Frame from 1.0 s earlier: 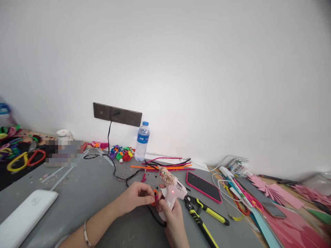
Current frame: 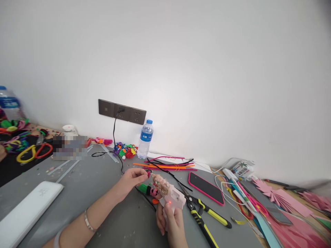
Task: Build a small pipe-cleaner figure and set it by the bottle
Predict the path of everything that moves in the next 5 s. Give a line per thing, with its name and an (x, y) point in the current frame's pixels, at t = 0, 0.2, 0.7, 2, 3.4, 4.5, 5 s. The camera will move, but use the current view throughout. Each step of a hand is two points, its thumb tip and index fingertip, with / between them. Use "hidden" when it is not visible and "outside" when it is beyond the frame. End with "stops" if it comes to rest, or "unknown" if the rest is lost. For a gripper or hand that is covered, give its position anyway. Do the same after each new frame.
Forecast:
pink hot glue gun: (169, 194) (168, 194) (168, 194) (167, 195) (77, 172) (76, 178) (76, 178)
green, pink and orange pipe-cleaner figure: (149, 191) (149, 191) (149, 191) (149, 191) (149, 191) (146, 192) (156, 202)
small magenta pipe-cleaner piece: (149, 175) (149, 175) (149, 174) (147, 172) hidden (139, 162) (139, 163)
right hand: (167, 202)/(157, 200) (167, 202)/(156, 199) (166, 202)/(156, 203) (164, 203)/(155, 206) (79, 196)/(85, 177) (152, 194)/(147, 183) (171, 200)/(153, 186)

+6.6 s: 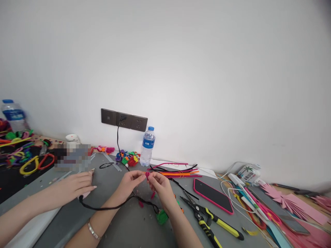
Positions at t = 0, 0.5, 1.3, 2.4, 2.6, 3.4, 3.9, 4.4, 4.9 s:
small magenta pipe-cleaner piece: (146, 174) (122, 165) (140, 178) (156, 173) (156, 173) (157, 173) (156, 175) (157, 175) (161, 172)
small magenta pipe-cleaner piece: (148, 176) (150, 177) (156, 176) (157, 173) (158, 174) (158, 174) (158, 176) (158, 176) (162, 173)
left hand: (147, 177)/(146, 179) (123, 164)/(122, 167) (140, 178)/(138, 184) (156, 173)/(155, 178) (156, 174)/(155, 178) (154, 175)/(154, 178) (154, 173)/(154, 177) (145, 163)/(145, 168) (122, 150)/(121, 160)
right hand: (149, 175)/(149, 180) (152, 175)/(152, 180) (158, 175)/(157, 180) (159, 174)/(158, 179) (159, 173)/(158, 179) (160, 173)/(160, 179) (159, 174)/(159, 180) (160, 174)/(159, 180) (163, 171)/(162, 178)

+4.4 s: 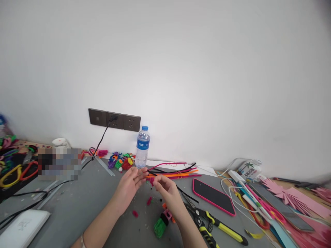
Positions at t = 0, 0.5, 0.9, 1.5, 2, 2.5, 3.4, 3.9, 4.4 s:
left hand: (138, 167)/(138, 173) (112, 155)/(111, 166) (138, 170)/(137, 183) (149, 178)/(147, 184) (149, 181)/(147, 185) stops

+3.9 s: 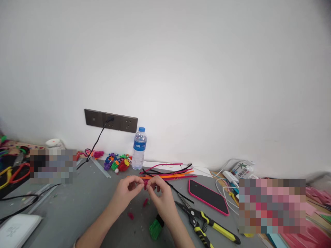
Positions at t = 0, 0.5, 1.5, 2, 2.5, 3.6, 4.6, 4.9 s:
small magenta pipe-cleaner piece: (145, 185) (145, 184) (144, 189) (139, 195) (146, 193) stops
small magenta pipe-cleaner piece: (146, 186) (146, 185) (145, 190) (140, 196) (147, 193) stops
small magenta pipe-cleaner piece: (145, 202) (145, 202) (145, 202) (145, 202) (145, 199) (146, 191) (138, 179) (143, 184)
small magenta pipe-cleaner piece: (131, 216) (131, 216) (131, 216) (131, 216) (131, 216) (131, 216) (142, 193) (147, 185)
left hand: (143, 184)/(142, 188) (144, 183)/(142, 188) (139, 182)/(135, 190) (133, 175)/(123, 190) (132, 175)/(122, 184) (145, 190)/(147, 189) (137, 175)/(137, 175) (144, 182)/(143, 181)
right hand: (150, 186)/(148, 190) (150, 186)/(148, 190) (149, 189)/(146, 193) (147, 195)/(143, 199) (153, 198)/(148, 201) (150, 190)/(148, 194) (143, 195)/(142, 196) (150, 184)/(150, 180)

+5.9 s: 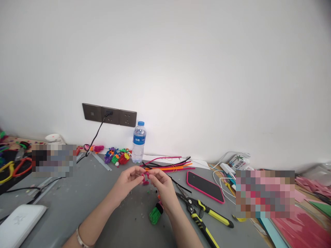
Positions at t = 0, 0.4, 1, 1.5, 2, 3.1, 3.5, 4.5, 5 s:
small magenta pipe-cleaner piece: (144, 176) (157, 169) (147, 179) (147, 178) (145, 180) (143, 175) (145, 176) (147, 178) (147, 180)
small magenta pipe-cleaner piece: (147, 176) (145, 186) (141, 201) stops
left hand: (145, 176)/(145, 174) (146, 194)/(145, 197) (147, 177)/(148, 181) (148, 181)/(149, 183) (147, 178)/(145, 183) (143, 174)/(141, 179) (145, 176)/(143, 180) (50, 158)/(57, 166) (53, 173)/(66, 174)
right hand: (150, 174)/(148, 173) (159, 171)/(157, 170) (150, 177)/(149, 179) (150, 175)/(149, 175) (147, 178)/(147, 177) (147, 189)/(148, 191) (154, 176)/(160, 187) (47, 216)/(58, 198) (71, 199)/(72, 203)

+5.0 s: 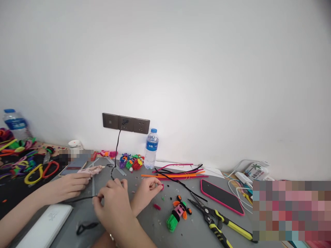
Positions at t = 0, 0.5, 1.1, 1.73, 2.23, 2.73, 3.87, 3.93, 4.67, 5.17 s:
pink hot glue gun: (89, 173) (89, 173) (91, 171) (99, 162) (103, 158) (173, 159) (177, 178) (177, 178) (177, 179) (179, 178)
small magenta pipe-cleaner piece: (162, 186) (163, 188) (164, 190) (162, 188) (161, 187) hidden (154, 173) (154, 173) (152, 172) (149, 168)
right hand: (96, 199)/(96, 203) (116, 182)/(116, 184) (92, 188)/(102, 165) (99, 173)/(102, 169) (103, 166)/(105, 162) (171, 163)/(162, 158) (180, 190)/(167, 197) (180, 190)/(168, 197) (179, 190)/(168, 199) (182, 189)/(170, 191)

